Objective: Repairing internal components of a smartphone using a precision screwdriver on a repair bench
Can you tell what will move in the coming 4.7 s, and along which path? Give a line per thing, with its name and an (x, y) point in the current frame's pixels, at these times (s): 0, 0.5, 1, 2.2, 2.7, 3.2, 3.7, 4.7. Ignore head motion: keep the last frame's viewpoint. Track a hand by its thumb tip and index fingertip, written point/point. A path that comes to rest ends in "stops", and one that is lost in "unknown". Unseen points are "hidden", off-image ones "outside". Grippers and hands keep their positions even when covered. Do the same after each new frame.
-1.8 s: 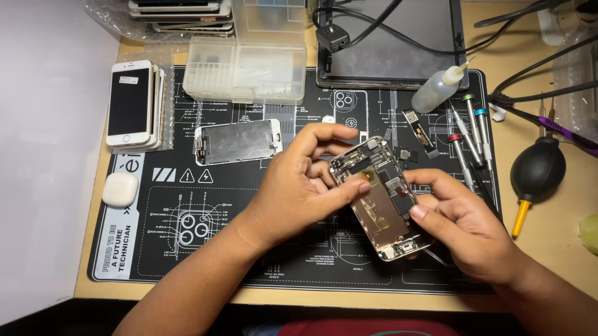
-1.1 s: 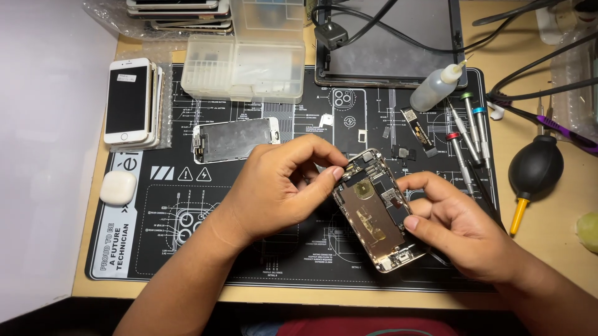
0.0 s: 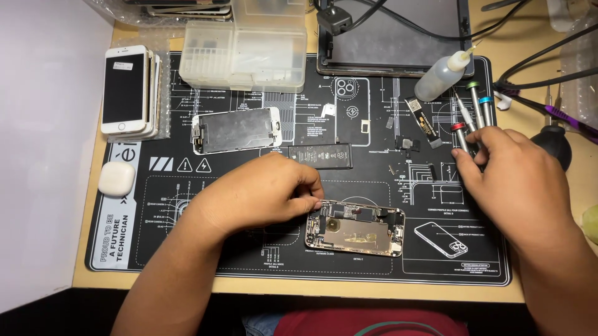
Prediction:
red-capped precision screwdriver: (463, 146) (494, 135) (366, 222) (320, 257) (322, 249) (322, 246) (322, 232) (384, 172)
left hand: (313, 202)/(313, 205) (303, 199)/(301, 207) (296, 231)/(298, 206) (293, 226)/(302, 203) (296, 228)/(306, 204) stops
right hand: (462, 156)/(474, 146) (494, 142)/(505, 126) (366, 240)/(392, 197) (320, 275)/(313, 244) (325, 263)/(322, 255) (327, 258)/(321, 253) (321, 239)/(334, 232) (365, 187)/(383, 142)

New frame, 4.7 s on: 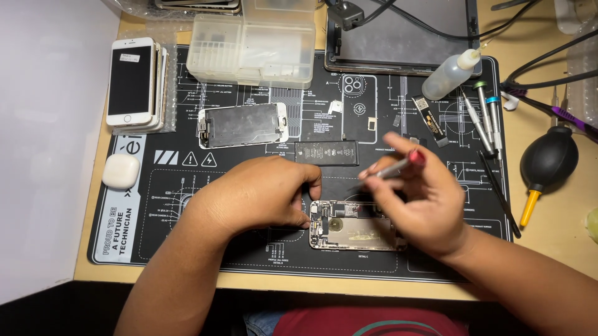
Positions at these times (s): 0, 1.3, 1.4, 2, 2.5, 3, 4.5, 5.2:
red-capped precision screwdriver: (392, 168) (389, 199) (391, 195) (416, 184) (390, 230) (387, 234) (331, 246) (334, 255)
left hand: (303, 226)/(308, 200) (304, 225)/(307, 199) (303, 225)/(305, 199) (311, 231)/(315, 226) (309, 226)/(319, 231) (321, 225)/(313, 226) (321, 226)/(318, 225) (320, 227)/(319, 228)
right hand: (372, 183)/(390, 138) (365, 186)/(357, 183) (369, 183)/(361, 179) (394, 175)/(376, 181) (367, 233)/(355, 229) (370, 245)/(377, 195) (344, 255)/(336, 247) (336, 270)/(324, 241)

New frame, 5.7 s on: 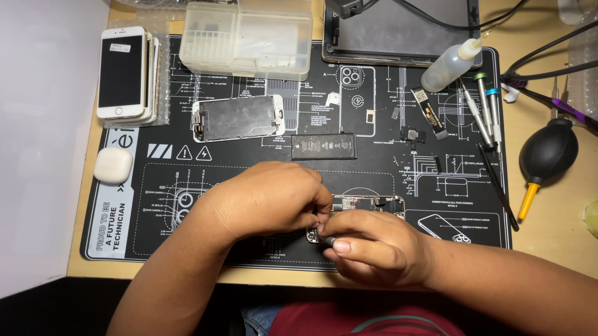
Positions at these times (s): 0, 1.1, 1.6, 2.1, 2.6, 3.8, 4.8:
red-capped precision screwdriver: (331, 241) (354, 221) (339, 227) (342, 224) (348, 220) (436, 134) (428, 150)
left hand: (317, 223)/(317, 224) (324, 225)/(316, 222) (321, 224)/(316, 220) (320, 219)/(315, 218) (323, 222)/(310, 219) (349, 177)/(347, 178) (340, 178)/(337, 177)
right hand: (331, 256)/(339, 244) (349, 235)/(376, 200) (336, 241)/(351, 213) (337, 237)/(356, 206) (342, 237)/(362, 201) (420, 140)/(485, 97) (412, 158)/(476, 118)

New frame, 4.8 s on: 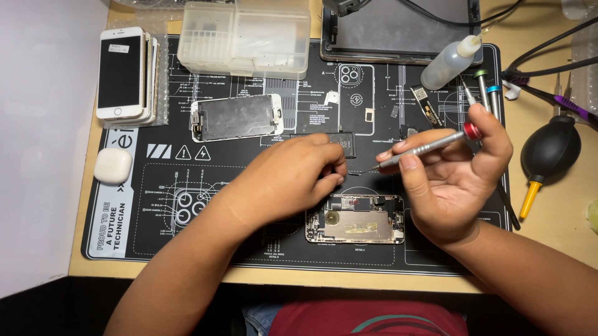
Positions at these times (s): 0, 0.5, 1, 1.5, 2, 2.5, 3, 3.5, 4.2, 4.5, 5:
red-capped precision screwdriver: (425, 148) (378, 205) (391, 239) (345, 242) (336, 234) (332, 234) (322, 252) (327, 240) (329, 231) (329, 231) (345, 223)
left hand: (338, 177)/(335, 176) (302, 212)/(302, 197) (297, 222)/(305, 192) stops
right hand: (409, 157)/(472, 116) (368, 215)/(363, 198) (375, 253)/(369, 221) (341, 251)/(354, 245) (334, 246)/(345, 236) (323, 241)/(330, 238) (321, 269)/(307, 234) (330, 253)/(315, 227) (322, 239)/(337, 232) (323, 241)/(336, 232) (338, 233)/(365, 218)

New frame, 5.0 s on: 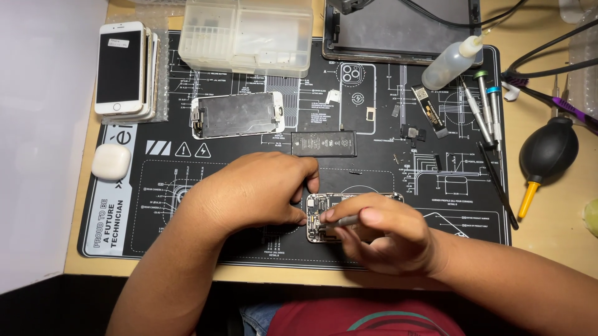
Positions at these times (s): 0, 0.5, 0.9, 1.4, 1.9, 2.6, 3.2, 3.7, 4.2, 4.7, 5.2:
red-capped precision screwdriver: (348, 221) (385, 152) (385, 149) (396, 147) (348, 221) (329, 239) (319, 253) (323, 250) (322, 256) (327, 246) (338, 236)
left hand: (296, 220)/(309, 193) (319, 177)/(326, 173) (325, 177)/(331, 172) (319, 178)/(326, 177) (304, 209)/(306, 195) (303, 216)/(306, 194) stops
right hand: (340, 232)/(369, 216) (366, 163)/(376, 151) (367, 157)/(375, 145) (374, 154)/(386, 142) (336, 232)/(380, 209) (326, 249)/(338, 240) (320, 274)/(311, 244) (327, 263)/(302, 238) (324, 278)/(308, 241) (332, 262)/(315, 236) (336, 243)/(354, 234)

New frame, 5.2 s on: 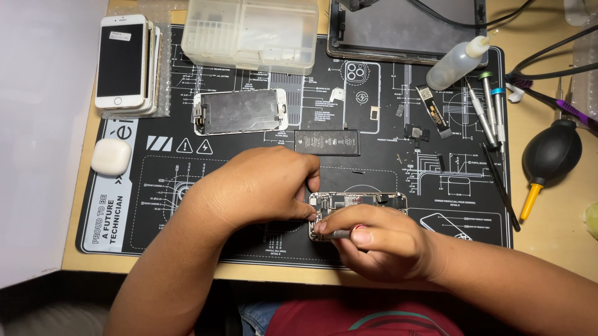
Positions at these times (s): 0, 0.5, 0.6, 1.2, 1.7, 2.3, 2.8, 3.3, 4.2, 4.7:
red-capped precision screwdriver: (342, 234) (383, 165) (382, 164) (388, 161) (370, 213) (330, 235) (322, 245) (319, 254) (320, 238) (323, 235)
left hand: (307, 215)/(308, 193) (311, 180)/(307, 179) (314, 177)/(312, 177) (317, 179)/(319, 183) (313, 196)/(306, 192) (301, 218)/(307, 192) (302, 219)/(308, 192) (300, 219)/(306, 193) (303, 220)/(306, 194) (303, 222)/(307, 193)
right hand: (339, 241)/(358, 233) (360, 174)/(369, 164) (358, 171)/(367, 163) (361, 168)/(372, 160) (350, 224)/(405, 200) (327, 246)/(343, 232) (324, 258)/(324, 239) (316, 269)/(307, 244) (326, 246)/(327, 238) (324, 245)/(333, 231)

